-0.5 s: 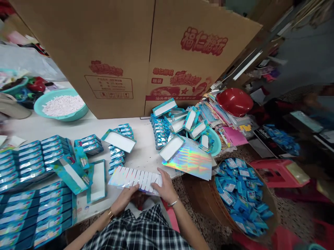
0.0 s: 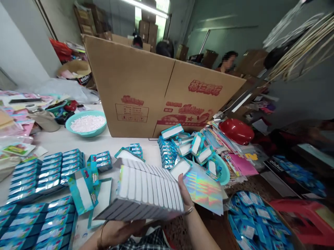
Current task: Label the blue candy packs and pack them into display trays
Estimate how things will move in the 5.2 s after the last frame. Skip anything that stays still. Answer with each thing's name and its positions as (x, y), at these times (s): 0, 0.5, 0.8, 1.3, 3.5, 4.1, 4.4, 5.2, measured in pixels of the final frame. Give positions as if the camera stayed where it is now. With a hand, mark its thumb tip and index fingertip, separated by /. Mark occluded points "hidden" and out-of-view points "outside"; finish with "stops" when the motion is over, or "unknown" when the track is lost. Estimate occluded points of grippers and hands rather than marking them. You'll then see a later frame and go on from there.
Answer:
holographic sticker sheet: (144, 191) (157, 162) (164, 163) (154, 179) hidden (181, 182) (171, 190) (161, 182)
right hand: (182, 172)/(168, 171) (191, 156)/(192, 148) (187, 164)/(187, 154) (181, 162)/(179, 150) unknown

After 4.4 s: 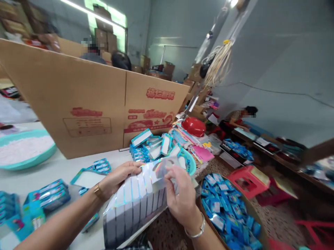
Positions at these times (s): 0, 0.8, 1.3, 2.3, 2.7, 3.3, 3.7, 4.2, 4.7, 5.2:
holographic sticker sheet: (136, 201) (127, 197) (125, 199) (129, 229) (140, 214) stops
left hand: (146, 173)/(152, 168) (134, 171)/(145, 161) (131, 168)/(142, 159) (135, 187)/(134, 183) (144, 167)/(145, 171) (136, 163)/(138, 166) (137, 163)/(139, 167) (136, 164)/(138, 167) (135, 161)/(137, 163) (135, 161)/(137, 164)
right hand: (169, 180)/(172, 166) (149, 169)/(148, 154) (148, 168)/(151, 154) (151, 160)/(158, 142) (151, 160)/(156, 144) (143, 161)/(141, 153) (143, 161)/(141, 153) (145, 161)/(141, 153) (142, 156)/(144, 147) (140, 158)/(143, 147)

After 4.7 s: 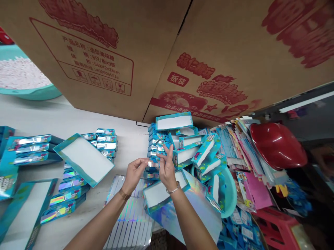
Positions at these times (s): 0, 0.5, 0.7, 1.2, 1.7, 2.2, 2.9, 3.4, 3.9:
holographic label strip: hidden hidden hidden hidden hidden hidden (144, 170) (150, 169) (152, 168)
left hand: (148, 161)/(151, 164) (147, 162)/(150, 165) (150, 159)/(150, 163) (151, 157)/(150, 160) (151, 158)/(150, 162) (148, 160)/(148, 159) (133, 163)/(143, 159) (147, 167)/(146, 161) (148, 165)/(146, 157)
right hand: (162, 158)/(172, 145) (158, 163)/(171, 145) (159, 160)/(164, 145) (160, 159)/(159, 145) (160, 159)/(158, 145) (164, 161)/(161, 145) (153, 176)/(165, 158) (157, 167)/(166, 155) (159, 167)/(165, 154)

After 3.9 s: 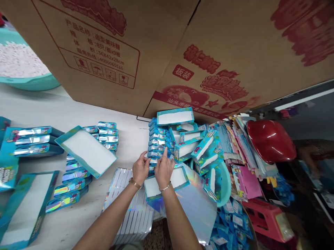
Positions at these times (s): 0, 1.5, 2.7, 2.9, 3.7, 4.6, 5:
blue display tray with white inside: (166, 182) (166, 182) (166, 182) (166, 182) (166, 182) (166, 182) (174, 186)
holographic label strip: hidden (155, 136) (156, 130) (156, 131) (157, 129) hidden hidden
left hand: (149, 158)/(148, 151) (153, 133)/(152, 135) (153, 128)/(154, 130) (153, 128)/(154, 130) (155, 128)/(154, 129) (163, 135)/(163, 128) (168, 127)/(167, 116)
right hand: (161, 160)/(167, 148) (160, 135)/(160, 136) (163, 130)/(161, 131) (163, 130)/(160, 131) (163, 130)/(165, 127) (147, 171)/(153, 167) (163, 178)/(158, 174)

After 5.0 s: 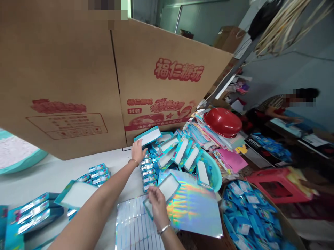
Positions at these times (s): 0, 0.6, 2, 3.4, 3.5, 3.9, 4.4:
holographic sticker sheet: (135, 226) (135, 226) outside hidden outside hidden outside
blue display tray with white inside: (148, 137) (192, 138) outside stops
blue display tray with white inside: (163, 194) (162, 194) (156, 198) stops
left hand: (146, 148)/(143, 140) (185, 152)/(182, 138) outside outside outside unknown
right hand: (149, 190)/(147, 189) (162, 231)/(159, 230) outside unknown

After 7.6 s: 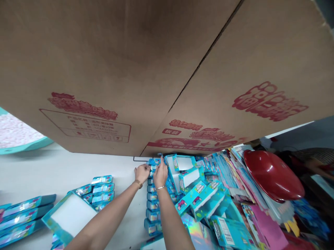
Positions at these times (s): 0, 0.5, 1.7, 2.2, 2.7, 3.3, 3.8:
holographic label strip: hidden hidden (155, 175) (151, 161) stops
left hand: (149, 167)/(151, 170) (148, 170)/(149, 173) (149, 166)/(155, 168) (147, 159)/(145, 156) (148, 159)/(144, 156) (148, 159)/(145, 157) (147, 162)/(147, 162)
right hand: (159, 167)/(161, 157) (162, 169)/(162, 157) (161, 172)/(157, 177) (158, 160)/(157, 163) (159, 160)/(157, 161) (158, 160)/(157, 160) (160, 163)/(158, 157)

